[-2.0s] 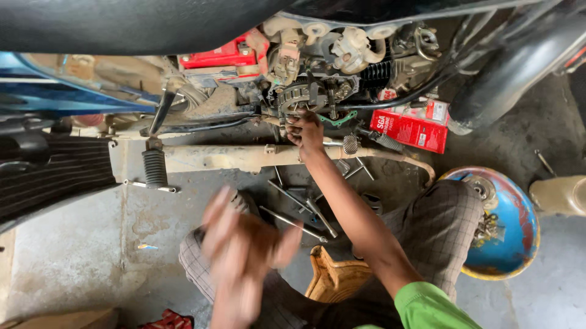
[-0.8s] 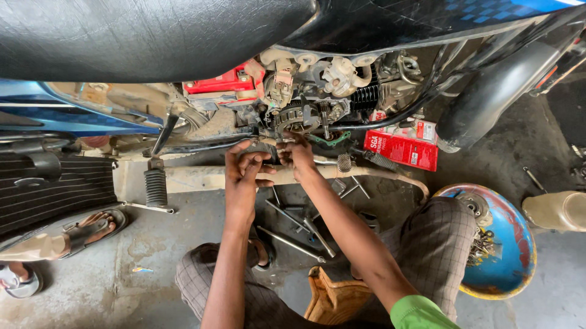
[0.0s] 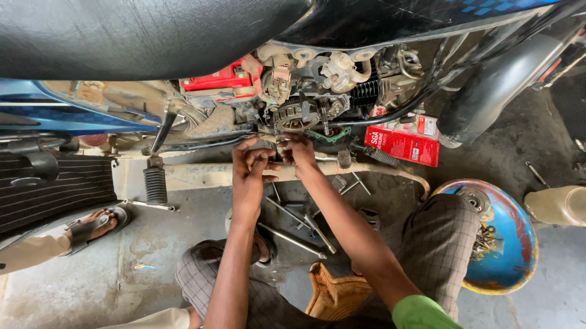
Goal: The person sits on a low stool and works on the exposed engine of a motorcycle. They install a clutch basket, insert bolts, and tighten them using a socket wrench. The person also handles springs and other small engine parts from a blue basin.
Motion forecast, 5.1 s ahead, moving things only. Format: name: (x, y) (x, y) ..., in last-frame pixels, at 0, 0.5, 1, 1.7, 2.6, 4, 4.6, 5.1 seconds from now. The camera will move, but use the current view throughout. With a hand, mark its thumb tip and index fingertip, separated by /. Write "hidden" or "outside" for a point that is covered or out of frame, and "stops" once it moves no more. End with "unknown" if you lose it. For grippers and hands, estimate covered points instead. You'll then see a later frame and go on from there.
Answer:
castle socket with extension shaft: (320, 234) (320, 234) (320, 234) (320, 234) (316, 230) (292, 220) (318, 254) (359, 186)
dark flat-handled clutch holder tool: (292, 215) (292, 215) (292, 215) (292, 215) (292, 215) (292, 215) (299, 210) (230, 153)
left hand: (262, 154)/(255, 142) (261, 156)/(254, 143) (263, 157)/(254, 142) (263, 157)/(257, 144) (234, 177)/(227, 164) (252, 184)/(253, 177) (305, 217)/(307, 222) (264, 159)/(270, 151)
right hand: (285, 143)/(279, 131) (287, 145)/(282, 131) (300, 139)/(299, 125) (300, 121)/(297, 125) (321, 252)/(327, 244) (289, 230)/(291, 234) (334, 225)/(320, 227) (355, 189)/(341, 173)

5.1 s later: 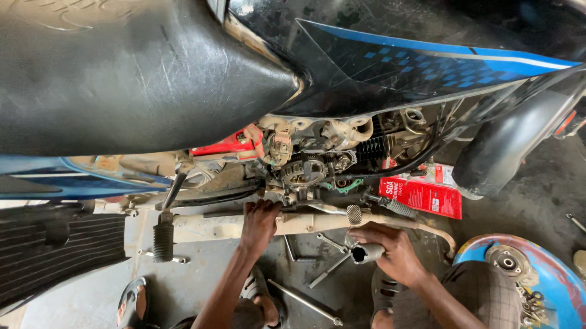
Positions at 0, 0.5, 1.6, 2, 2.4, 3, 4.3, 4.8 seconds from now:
castle socket with extension shaft: (367, 252) (344, 264) (337, 280) (341, 281) (351, 270) (320, 230) (310, 206) (310, 205)
dark flat-handled clutch holder tool: (238, 213) (246, 195) (243, 209) (248, 210) (254, 194) (247, 193) (247, 192) (244, 186)
left hand: (274, 214)/(281, 206) (276, 205)/(282, 195) (274, 210)/(279, 202) (277, 205)/(280, 193) (282, 202)/(286, 191) (283, 204)/(288, 189) (286, 212)/(289, 195) (286, 211)/(290, 195)
right hand: (368, 250)/(351, 233) (364, 262)/(336, 244) (356, 277)/(326, 258) (360, 280)/(330, 258) (363, 278)/(334, 258) (328, 248)/(322, 244) (320, 213)/(305, 209) (318, 216)/(306, 219)

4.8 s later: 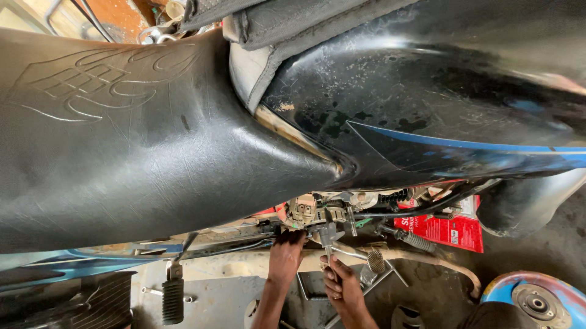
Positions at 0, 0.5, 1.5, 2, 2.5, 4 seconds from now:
castle socket with extension shaft: (328, 247) (327, 246) (330, 256) stops
long steel wrench handle: (287, 324) (287, 324) (287, 324) outside outside (419, 286)
left hand: (300, 250)/(304, 233) (299, 244)/(305, 230) (302, 247)/(305, 228) (302, 249)/(306, 235) (301, 244)/(307, 228) (306, 237)/(309, 222)
right hand: (336, 257)/(322, 260) (330, 255)/(325, 257) (341, 248)/(319, 254) outside outside (364, 306)/(358, 296)

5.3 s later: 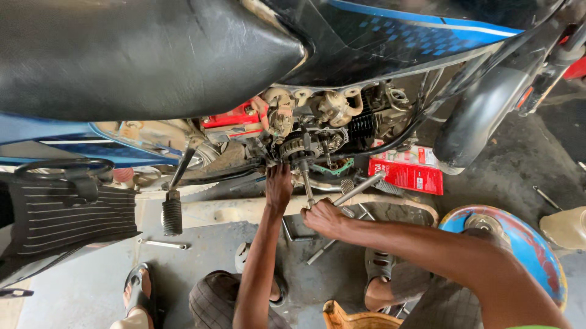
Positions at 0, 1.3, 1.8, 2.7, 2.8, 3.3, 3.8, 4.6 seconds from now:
long steel wrench handle: (350, 195) (359, 190) (360, 188) (367, 194) (367, 192) (366, 196) (368, 196) (370, 203)
left hand: (290, 170)/(288, 160) (298, 187)/(310, 184) (296, 149)/(303, 158) (305, 161)/(296, 157) (308, 162)/(288, 157) (309, 159)/(303, 157) (300, 162)/(300, 162) (307, 186)/(316, 206)
right hand: (316, 217)/(304, 204) (350, 205)/(361, 199) (343, 203)/(363, 199) (351, 207)/(366, 188) (351, 208)/(366, 186) (355, 208)/(362, 181) (355, 207)/(374, 197) (357, 212)/(377, 204)

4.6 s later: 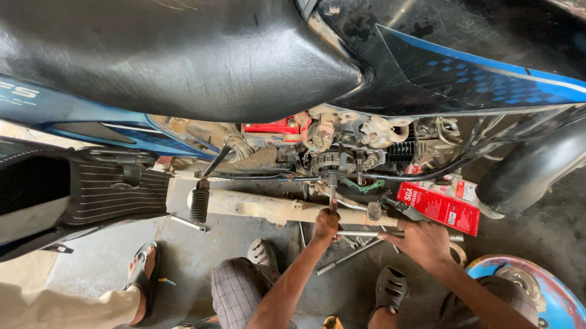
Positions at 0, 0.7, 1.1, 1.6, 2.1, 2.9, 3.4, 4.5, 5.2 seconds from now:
castle socket with extension shaft: (332, 198) (332, 197) (331, 204) (332, 206) (328, 209) (328, 195) (321, 196) (326, 203) (326, 211)
long steel wrench handle: (397, 236) (394, 236) (390, 245) (389, 250) (375, 254) (376, 235) (367, 226) (373, 243) (377, 250)
left hand: (334, 199)/(338, 220) (335, 200)/(338, 219) (340, 213)/(336, 225) (346, 232)/(335, 224) (332, 232)/(323, 230) (332, 202)/(333, 215) (306, 208)/(323, 212) (316, 215)/(331, 206) (328, 181)/(332, 187)
right hand: (381, 239)/(403, 235) (412, 246)/(414, 239) (419, 253)/(433, 251) (421, 257)/(432, 255) (396, 258)/(397, 259) (386, 242)/(390, 237) (373, 232)/(382, 224) (377, 249)/(383, 243) (381, 255)/(387, 248)

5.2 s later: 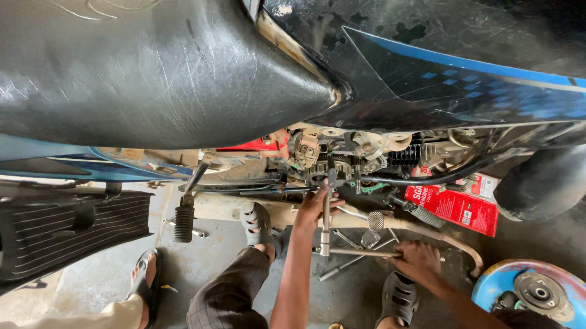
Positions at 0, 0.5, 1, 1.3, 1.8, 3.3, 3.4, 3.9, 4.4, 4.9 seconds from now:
long steel wrench handle: (384, 254) (383, 253) (379, 236) (378, 239) (388, 260) (373, 260) (371, 253) (378, 245) (393, 249) (380, 246)
left hand: (327, 183)/(333, 188) (326, 178)/(331, 181) (322, 175)/(325, 179) (301, 214)/(331, 208) (322, 221)/(331, 224) (318, 226)/(323, 234) (317, 219)/(326, 227) (325, 169)/(326, 173) (327, 171)/(332, 174) (325, 169)/(333, 173)
right hand: (388, 259)/(395, 252) (389, 259)/(396, 254) (382, 247)/(389, 244) (381, 249)/(390, 241) (392, 268)/(402, 264) (386, 263)/(395, 264) (376, 260)/(382, 259) (315, 239)/(324, 244) (309, 241)/(324, 225) (349, 248)/(335, 250)

